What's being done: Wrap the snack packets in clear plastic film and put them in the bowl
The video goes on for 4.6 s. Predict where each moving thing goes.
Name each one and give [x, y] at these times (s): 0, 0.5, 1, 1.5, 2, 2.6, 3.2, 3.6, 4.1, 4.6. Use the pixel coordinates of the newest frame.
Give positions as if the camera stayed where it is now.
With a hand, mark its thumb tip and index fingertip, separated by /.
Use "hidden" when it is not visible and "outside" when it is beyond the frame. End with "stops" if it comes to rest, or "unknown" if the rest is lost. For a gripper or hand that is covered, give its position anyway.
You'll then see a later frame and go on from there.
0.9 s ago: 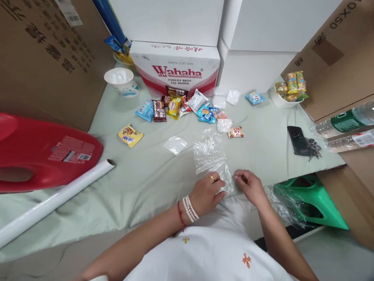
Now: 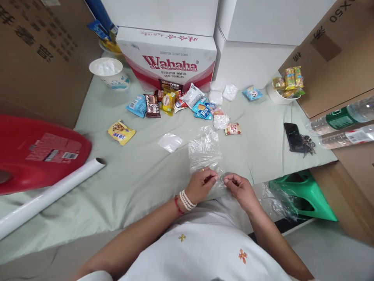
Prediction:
clear plastic film sheet: [207, 159] [201, 169] [208, 169] [188, 177] [181, 181] [192, 175] [185, 176] [188, 173] stops
white and brown snack packet: [192, 96] [192, 96] [192, 96] [192, 96] [192, 96] [192, 96] [192, 96] [190, 98] [185, 134] [172, 168]
left hand: [218, 176]/[217, 181] [144, 195]/[147, 192] [194, 160]/[192, 170] [156, 170]/[161, 177] [143, 173]/[147, 182] [175, 174]/[163, 156] [145, 160]/[143, 154] [165, 186]/[165, 166] [164, 186]/[164, 164] [142, 209]/[157, 188]
right hand: [225, 179]/[225, 183] [236, 167]/[234, 166] [215, 149]/[214, 151] [194, 153]/[197, 153] [183, 161]/[186, 157] [194, 152]/[201, 153] [216, 145]/[221, 151] [196, 103]/[189, 93] [186, 143]/[176, 128] [180, 186]/[171, 165]

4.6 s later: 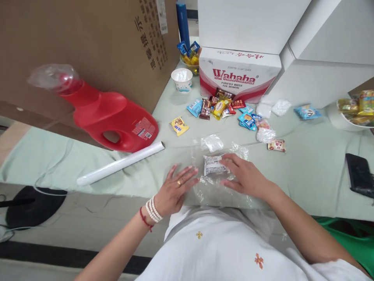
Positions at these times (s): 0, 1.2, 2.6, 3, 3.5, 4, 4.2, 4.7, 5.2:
clear plastic film sheet: [222, 176] [223, 159] [221, 160] [230, 159] [219, 159] [263, 162] [312, 134] [304, 124] [304, 124]
white and brown snack packet: [215, 165] [216, 164] [213, 162] [220, 160] [218, 159] [264, 162] [312, 134] [304, 124] [304, 124]
white paper bowl: [182, 80] [182, 80] [182, 80] [182, 80] [182, 80] [182, 80] [182, 80] [183, 77] [217, 130]
wad of plastic film: [182, 76] [182, 76] [182, 76] [182, 76] [182, 76] [182, 76] [182, 76] [183, 74] [217, 128]
left hand: [184, 191]/[200, 179] [203, 171]/[201, 169] [196, 159]/[191, 158] [215, 159]/[218, 166] [218, 161]/[211, 156] [242, 175]/[244, 160] [209, 157]/[208, 152] [187, 86]/[187, 80] [210, 137]/[211, 140]
right hand: [222, 183]/[217, 163] [216, 137]/[218, 133] [216, 171]/[205, 168] [220, 173]/[213, 174] [230, 160]/[227, 160] [274, 163]/[270, 158] [317, 133]/[319, 136] unknown

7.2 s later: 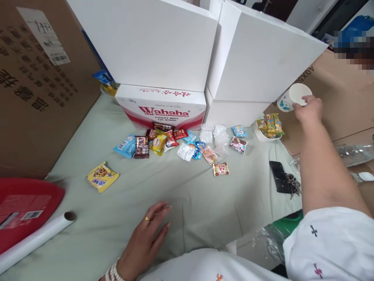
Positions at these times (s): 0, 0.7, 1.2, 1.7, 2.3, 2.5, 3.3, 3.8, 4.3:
clear plastic bowl: [109, 90] [109, 90] [110, 99] [95, 142] [171, 154] [218, 204] [253, 175] stops
bunch of yellow and blue snack packets: [105, 81] [105, 81] [110, 92] [101, 135] [171, 143] [165, 150] stops
clear plastic film sheet: [223, 151] [223, 151] [223, 151] [223, 151] [223, 151] [223, 151] [214, 161] [191, 192] [191, 193]
left hand: [166, 223]/[173, 210] [114, 113]/[113, 109] [118, 112]/[120, 107] [98, 163]/[101, 166] [168, 166]/[165, 165] [199, 195]/[200, 194] [160, 209]/[168, 206] [185, 211]/[185, 195] [177, 202]/[175, 208]

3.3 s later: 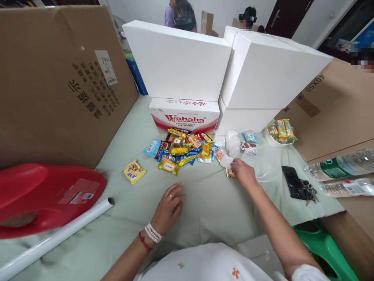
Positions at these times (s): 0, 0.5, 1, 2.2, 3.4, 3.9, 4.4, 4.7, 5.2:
clear plastic film sheet: [227, 162] [207, 185] [207, 186] [218, 178] [212, 178] [200, 186] [199, 187] [196, 188] [196, 192]
left hand: [179, 200]/[186, 199] [203, 200]/[201, 189] [195, 194]/[192, 200] [209, 202]/[207, 194] [210, 195]/[207, 194] [199, 188]/[199, 192] [201, 190]/[202, 195] [195, 191]/[195, 195] [193, 190]/[193, 193]
right hand: [235, 169]/[230, 167] [210, 188]/[212, 192] [225, 189]/[226, 189] [228, 177]/[231, 178] [226, 176]/[226, 172] [221, 194]/[222, 195] [213, 197]/[212, 193] [211, 208]/[208, 210] [213, 216]/[210, 211]

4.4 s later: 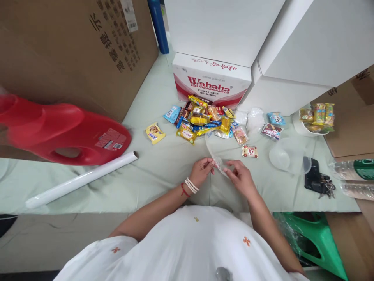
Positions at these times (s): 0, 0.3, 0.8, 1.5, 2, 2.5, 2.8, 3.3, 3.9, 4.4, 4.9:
clear plastic film sheet: [216, 158] [212, 158] [212, 161] [208, 161] [213, 166] [216, 168] [216, 171] [216, 174] [219, 171] [226, 169] [226, 172]
left hand: [217, 161]/[216, 166] [210, 161]/[209, 164] [208, 160]/[206, 162] [215, 176]/[211, 181] [202, 176]/[200, 177] [216, 170]/[211, 171] [219, 172]/[214, 176] [203, 169]/[201, 170] [210, 169]/[210, 174] [215, 179]/[214, 182] [216, 179]/[215, 183]
right hand: [227, 170]/[226, 167] [222, 179]/[219, 180] [223, 186]/[221, 182] [218, 183]/[216, 183] [227, 169]/[228, 171] [231, 175]/[232, 179] [226, 178]/[229, 171] [230, 163]/[229, 171] [233, 164]/[230, 174] [239, 164]/[236, 172] [242, 165]/[239, 173]

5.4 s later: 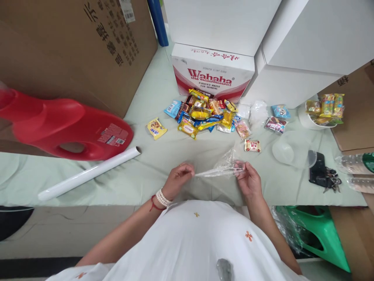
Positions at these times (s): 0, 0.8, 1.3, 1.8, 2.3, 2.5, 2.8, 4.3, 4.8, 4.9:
clear plastic film sheet: [223, 166] [223, 167] [221, 177] [210, 169] [214, 174] [214, 174] [221, 174] [220, 169] [221, 170] [222, 164]
left hand: [196, 171]/[193, 175] [210, 157]/[209, 163] [212, 165]/[209, 172] [195, 158]/[194, 159] [199, 157]/[196, 163] [196, 160]/[194, 165] [220, 158]/[217, 157] [195, 146]/[199, 149] [205, 151]/[203, 152] [191, 139]/[188, 139]
right hand: [246, 162]/[245, 170] [245, 162]/[241, 169] [229, 164]/[229, 158] [226, 150]/[227, 155] [236, 151]/[236, 157] [236, 154]/[235, 159] [232, 157]/[230, 161] [244, 161]/[241, 165] [249, 159]/[246, 163] [250, 155]/[248, 160]

